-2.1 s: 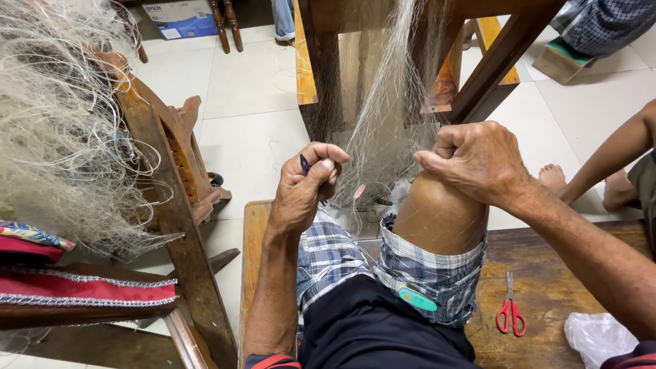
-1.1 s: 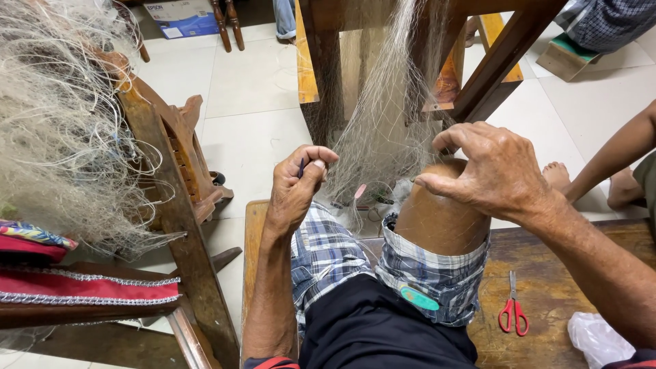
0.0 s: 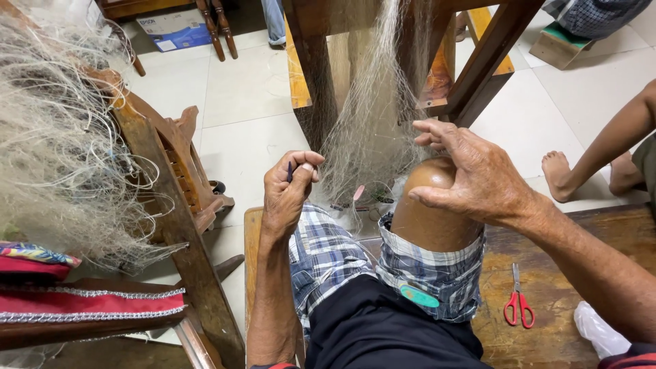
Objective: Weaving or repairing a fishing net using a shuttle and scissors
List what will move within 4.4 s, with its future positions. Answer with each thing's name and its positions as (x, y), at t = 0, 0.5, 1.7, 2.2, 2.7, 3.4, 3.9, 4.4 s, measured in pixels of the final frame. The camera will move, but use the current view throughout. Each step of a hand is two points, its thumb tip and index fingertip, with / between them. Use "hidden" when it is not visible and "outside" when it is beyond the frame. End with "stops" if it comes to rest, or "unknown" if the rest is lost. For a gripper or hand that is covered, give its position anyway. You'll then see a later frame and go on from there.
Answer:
translucent nylon fishing net: (373, 128) (392, 123) (400, 127) (390, 124) (379, 132) (374, 141) (374, 142) (395, 134)
purple netting shuttle: (290, 172) (305, 178) (341, 244) (240, 254) (237, 211) (272, 187) (292, 160) (303, 242)
green and yellow net float: (418, 295) (418, 295) (410, 290) (357, 272) (328, 252) (357, 236) (364, 243) (377, 278)
left hand: (311, 163)/(321, 160) (320, 170)/(332, 165) (346, 235)/(346, 239) (246, 235)/(250, 247) (238, 201)/(244, 209) (291, 167)/(297, 171) (304, 154)/(306, 161) (326, 227)/(315, 209)
right hand: (417, 195)/(415, 124) (463, 181)/(477, 108) (452, 260)/(490, 194) (473, 253)/(496, 211) (438, 258)/(450, 230) (440, 254)/(455, 228) (437, 254)/(452, 233) (430, 268)/(443, 245)

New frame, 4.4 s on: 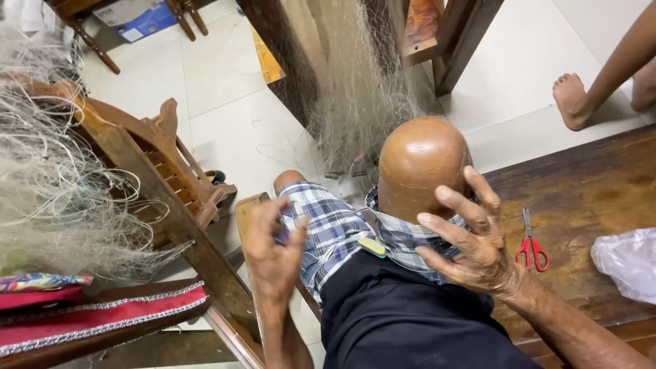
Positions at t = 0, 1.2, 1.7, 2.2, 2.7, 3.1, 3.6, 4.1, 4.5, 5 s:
translucent nylon fishing net: (359, 103) (371, 88) (374, 79) (378, 89) (370, 91) (361, 93) (352, 92) (353, 100) (349, 102) (357, 103)
purple netting shuttle: (281, 236) (349, 167) (353, 163) (297, 168) (236, 174) (189, 162) (222, 146) (206, 145) (242, 145) (268, 165)
green and yellow net float: (372, 247) (372, 247) (372, 247) (372, 247) (360, 236) (331, 205) (340, 203) (328, 196) (344, 211) (369, 229)
left hand: (302, 217)/(288, 199) (371, 160)/(348, 132) (367, 158)/(378, 148) (337, 157)/(338, 162) (252, 156)/(255, 168) (201, 144)/(206, 152) (228, 133)/(230, 152) (209, 130)/(214, 149) (247, 134)/(250, 148) (281, 156)/(281, 149)
right hand: (418, 241)/(425, 218) (463, 138)/(457, 135) (513, 120)/(506, 116) (539, 105)/(528, 106) (522, 105)/(514, 106) (454, 97)/(448, 100) (397, 76)/(393, 78) (430, 64)/(428, 70) (455, 83)/(448, 75) (472, 224)/(474, 187)

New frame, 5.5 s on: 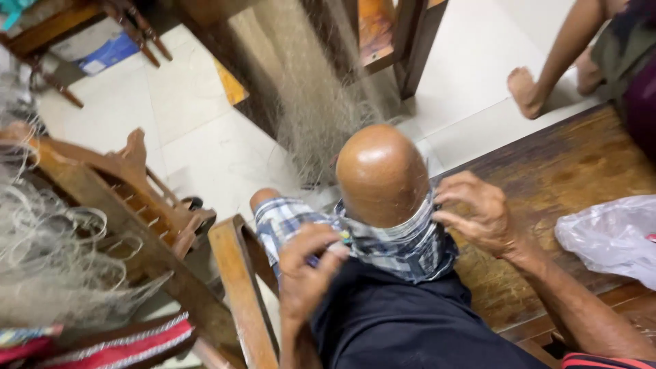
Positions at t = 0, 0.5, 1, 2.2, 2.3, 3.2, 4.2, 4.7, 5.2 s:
translucent nylon fishing net: (318, 113) (323, 103) (323, 104) (306, 109) (301, 110) (313, 109) (299, 106) (306, 97) (301, 87)
purple netting shuttle: (300, 218) (392, 266) (354, 275) (17, 65) (7, 57) (204, 241) (304, 159) (332, 139) (320, 124)
green and yellow net float: (344, 236) (344, 236) hidden (216, 167) (200, 169) (260, 213) hidden hidden hidden
left hand: (344, 248)/(343, 237) (411, 246)/(403, 237) (368, 244)/(362, 238) outside/(52, 36) outside/(42, 20) (221, 239)/(223, 228) (321, 149)/(331, 137) (348, 130)/(363, 130) (353, 123)/(359, 102)
right hand: (431, 215)/(437, 200) (433, 220)/(437, 217) (414, 208)/(421, 208) (427, 69)/(430, 60) outside (430, 214)/(433, 212) (418, 111)/(393, 97) (375, 33)/(335, 4) outside/(348, 12)

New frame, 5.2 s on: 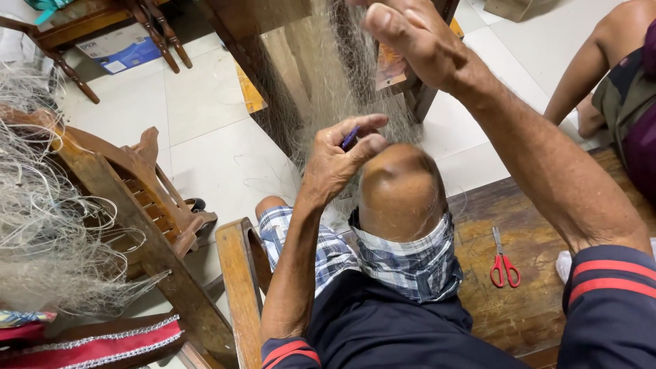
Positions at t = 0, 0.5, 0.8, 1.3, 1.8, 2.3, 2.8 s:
translucent nylon fishing net: (338, 103) (337, 123) (334, 128) (332, 131) (340, 127) (342, 127) (351, 123)
purple netting shuttle: (350, 138) (242, 154) (242, 160) (242, 168) (242, 173) (260, 199) (387, 272)
left hand: (384, 140)/(387, 122) (273, 137)/(274, 142) (248, 148)/(252, 152) (242, 149)/(243, 154) (251, 166)/(253, 175) (269, 190)/(264, 180) (395, 245)/(397, 236)
right hand: (377, 12)/(390, 40) (292, 29)/(313, 37) (299, 50)/(279, 30) (393, 159)/(380, 107) (424, 235)/(439, 220) (420, 243)/(422, 243) (402, 256)/(408, 250)

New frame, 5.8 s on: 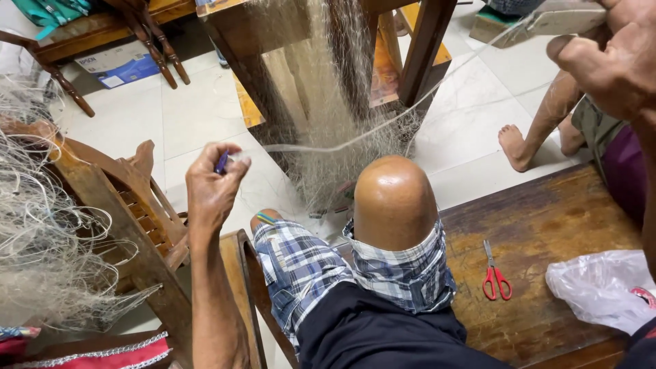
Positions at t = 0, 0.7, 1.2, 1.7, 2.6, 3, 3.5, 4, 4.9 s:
translucent nylon fishing net: (333, 128) (338, 131) (344, 127) (341, 114) (339, 126) (333, 129) (330, 130) (339, 137) (333, 134)
purple netting shuttle: (221, 163) (270, 246) (285, 238) (368, 188) (272, 125) (279, 155) (267, 132) (291, 254) (303, 259)
green and yellow net float: (266, 217) (309, 233) hidden hidden hidden (329, 230) (336, 236) (341, 225) (350, 208)
flat gray stone sinker: (566, 21) (618, 32) (652, 100) outside (581, 80) (560, 73) (491, 77) (467, 215) (438, 220)
left hand: (244, 160)/(243, 159) (285, 247)/(291, 248) (312, 235)/(317, 221) (386, 167)/(387, 148) (289, 108)/(284, 117) (314, 163)/(306, 154) (282, 123)/(278, 127) (319, 249)/(321, 241) (303, 259)/(320, 238)
right hand: (557, 36)/(551, 19) (615, 42)/(589, 79) unknown

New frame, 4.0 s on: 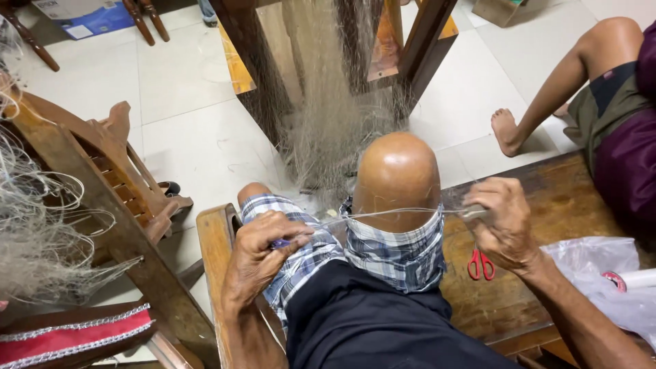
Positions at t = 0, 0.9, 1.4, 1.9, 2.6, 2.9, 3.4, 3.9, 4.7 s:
translucent nylon fishing net: (336, 118) (329, 114) (327, 108) (331, 106) (333, 109) (346, 108) (346, 109) (336, 110) (336, 106)
purple netting shuttle: (280, 244) (291, 246) (345, 182) (342, 170) (348, 253) (302, 242) (262, 246) (247, 237) (245, 222)
green and yellow net float: (333, 212) (342, 193) (342, 193) (342, 193) (342, 193) hidden hidden hidden hidden
flat gray stone sinker: (473, 213) (443, 218) hidden hidden hidden (473, 228) (427, 232) stops
left hand: (310, 239)/(313, 231) (291, 245)/(310, 224) (367, 172)/(368, 145) (366, 161)/(368, 136) (371, 243)/(388, 235) (325, 231)/(339, 228) (282, 229)/(294, 222) (250, 216)/(266, 213) (254, 200)/(265, 206)
right hand: (466, 211)/(467, 205) (429, 230)/(439, 206) (413, 229)/(408, 221) (410, 234)/(408, 231) (397, 246)/(398, 240) (380, 278)/(377, 265) (438, 239)/(429, 230) (388, 107)/(354, 77) (333, 100)/(322, 55)

